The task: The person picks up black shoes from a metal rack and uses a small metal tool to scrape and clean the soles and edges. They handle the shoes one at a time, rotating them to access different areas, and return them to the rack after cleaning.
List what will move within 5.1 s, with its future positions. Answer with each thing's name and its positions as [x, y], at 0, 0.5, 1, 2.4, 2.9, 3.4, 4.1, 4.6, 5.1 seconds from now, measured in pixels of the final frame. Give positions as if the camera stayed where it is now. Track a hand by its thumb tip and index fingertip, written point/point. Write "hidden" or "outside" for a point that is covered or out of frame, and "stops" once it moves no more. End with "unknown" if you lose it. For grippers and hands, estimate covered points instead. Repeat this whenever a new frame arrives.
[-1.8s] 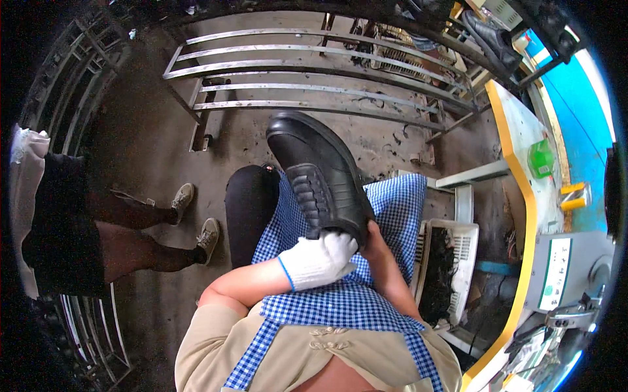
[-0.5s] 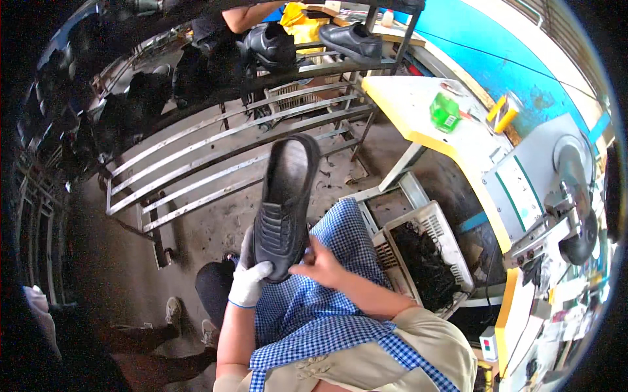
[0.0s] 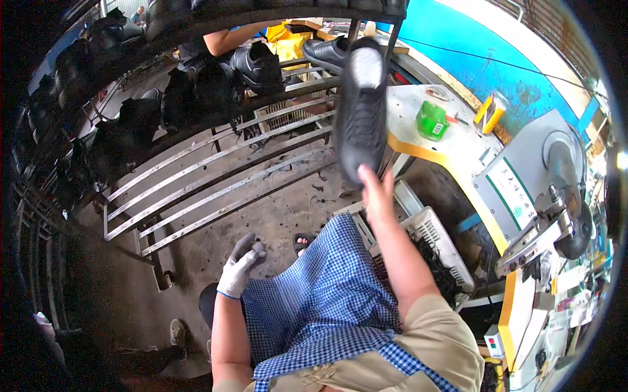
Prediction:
black leather shoe: [361, 113] [377, 69] [370, 54] [356, 60] stops
black leather shoe: [325, 54] [325, 54] [325, 54] [323, 76] [295, 247] [271, 261] [252, 271] stops
small metal scraping tool: hidden hidden hidden [339, 59] [324, 139] [304, 241] [281, 284] [301, 259] [288, 256]
left hand: [255, 252]/[251, 236] [253, 241]/[254, 234] [258, 241]/[258, 234] [269, 239]/[269, 232] [280, 258]/[257, 234] [264, 269]/[262, 256] [276, 283]/[270, 264] stops
right hand: [360, 168]/[371, 157] [386, 89]/[384, 98] [389, 63]/[388, 74] [329, 76]/[341, 68] [299, 238]/[302, 229] [291, 262]/[287, 234] [296, 269]/[281, 263] [285, 260]/[286, 257] [285, 264]/[285, 257]

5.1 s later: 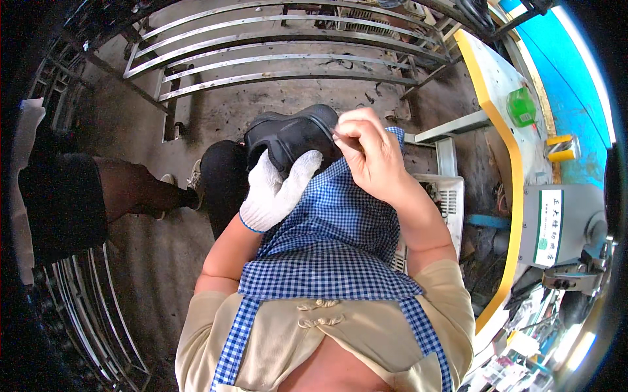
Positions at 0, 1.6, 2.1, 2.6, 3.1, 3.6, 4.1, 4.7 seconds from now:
black leather shoe: [291, 140] [284, 116] [268, 158] [272, 198] [290, 201] stops
small metal scraping tool: [341, 136] hidden hidden [330, 139] [320, 164] [319, 158] [327, 164] [330, 160]
left hand: [312, 157]/[315, 135] [323, 195]/[311, 184] [243, 128]/[217, 97] [295, 184]/[287, 124] [312, 192]/[298, 136] [314, 187]/[300, 139] stops
right hand: [332, 144]/[339, 135] [342, 147]/[323, 144] [343, 152]/[298, 159] [341, 160]/[329, 140] [340, 176]/[322, 166] [346, 172]/[323, 161] [353, 177]/[334, 166] [363, 174]/[344, 166]

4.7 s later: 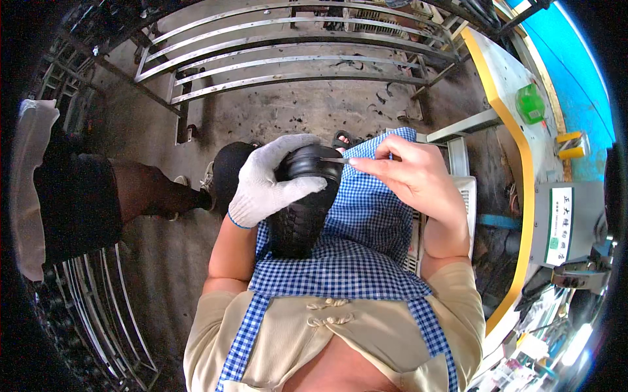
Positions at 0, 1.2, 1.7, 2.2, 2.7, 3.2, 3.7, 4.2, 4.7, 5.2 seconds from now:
black leather shoe: [302, 201] [294, 188] [310, 142] [507, 36] outside outside stops
black leather shoe: outside outside outside outside outside outside [443, 15] [318, 134] [295, 164] [285, 174]
small metal scraping tool: [341, 161] [377, 161] hidden hidden hidden hidden hidden hidden hidden [359, 177]
left hand: [326, 187]/[311, 145] [298, 168]/[287, 126] [230, 98]/[254, 90] [277, 106]/[283, 103] [285, 107]/[289, 104] [290, 109]/[294, 105] [293, 107]/[296, 105] [270, 103]/[263, 90] [290, 145]/[271, 108] [238, 133]/[250, 114]
right hand: [374, 174]/[355, 166] [367, 180]/[365, 139] [346, 203]/[365, 144] [493, 68]/[514, 77] [462, 3]/[473, 12] outside [449, 50]/[461, 48] [348, 192]/[360, 157] [344, 194]/[345, 177] [342, 179]/[343, 166]

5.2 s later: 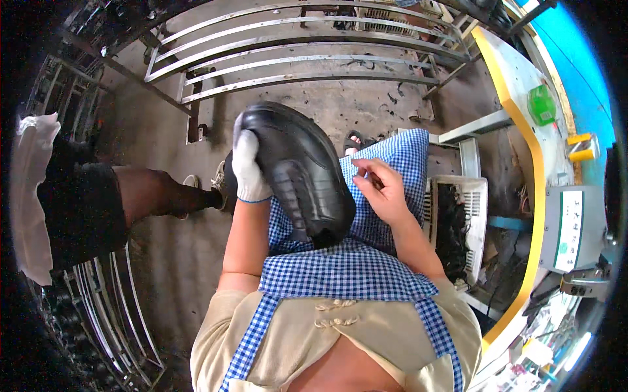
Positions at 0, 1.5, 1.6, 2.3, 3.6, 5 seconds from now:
black leather shoe: [296, 174] [291, 169] [292, 168] [307, 155] [331, 143] outside
small metal scraping tool: [371, 177] [354, 200] [355, 200] hidden hidden hidden
left hand: [249, 134]/[261, 115] [301, 164]/[276, 124] [301, 165]/[277, 124] [235, 120]/[237, 106] [265, 134]/[257, 103] [285, 119]/[288, 112]
right hand: [354, 180]/[355, 166] [350, 204]/[349, 189] [349, 204]/[349, 188] [353, 217]/[369, 159] [387, 189]/[388, 167] outside/[463, 2]

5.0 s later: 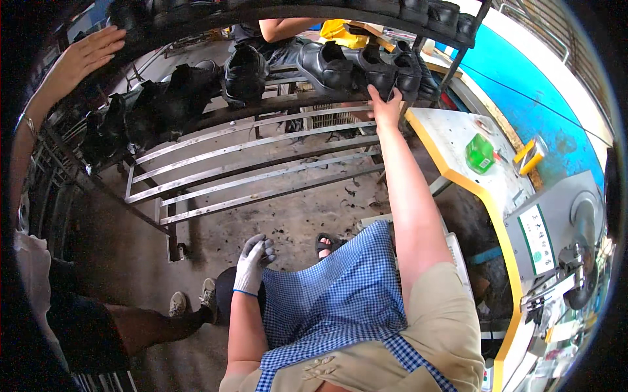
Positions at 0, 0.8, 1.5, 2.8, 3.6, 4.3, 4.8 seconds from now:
black leather shoe: [376, 71] [363, 71] stops
black leather shoe: [326, 68] [330, 99] [325, 288] [301, 274] [297, 269] [306, 245] [285, 294]
small metal scraping tool: hidden hidden [327, 251] [343, 269] [353, 235] [352, 242] [351, 248]
left hand: [260, 244]/[261, 236] [262, 243]/[264, 236] [329, 294]/[320, 287] [310, 283]/[311, 270] [324, 291]/[322, 270] [267, 283]/[234, 262] [289, 291]/[262, 255]
right hand: [370, 86]/[390, 88] [342, 111]/[350, 103] [321, 262]/[320, 242] [332, 271]/[330, 267] [342, 257]/[339, 241] [347, 261]/[325, 262] [330, 264]/[327, 259]

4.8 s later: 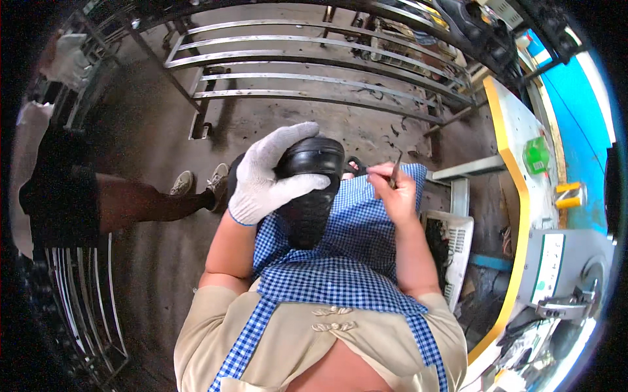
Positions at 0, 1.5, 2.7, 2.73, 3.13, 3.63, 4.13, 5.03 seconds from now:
black leather shoe: [310, 191] [333, 221] [338, 157] [339, 156] [355, 150] [349, 138] [319, 168] [327, 176]
small metal scraping tool: [395, 171] [380, 194] hidden hidden [431, 175] [405, 181] [395, 181] [372, 182]
left hand: [324, 183]/[311, 131] [358, 226]/[362, 176] [259, 122]/[267, 112] [259, 122]/[267, 113] [281, 120]/[288, 115] [336, 172]/[329, 158] [311, 163]/[316, 155] [329, 183]/[337, 175]
right hand: [367, 179]/[366, 172] [380, 201]/[383, 190] [383, 201]/[395, 163] [387, 196]/[396, 163] [406, 177]/[402, 169] [363, 192]/[391, 147] [369, 206]/[377, 172] [389, 197]/[362, 178]

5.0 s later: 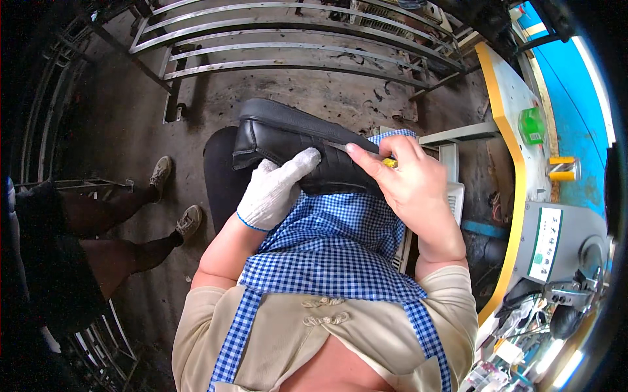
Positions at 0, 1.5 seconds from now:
right hand: [380, 169]/[350, 149] [364, 159]/[361, 140]

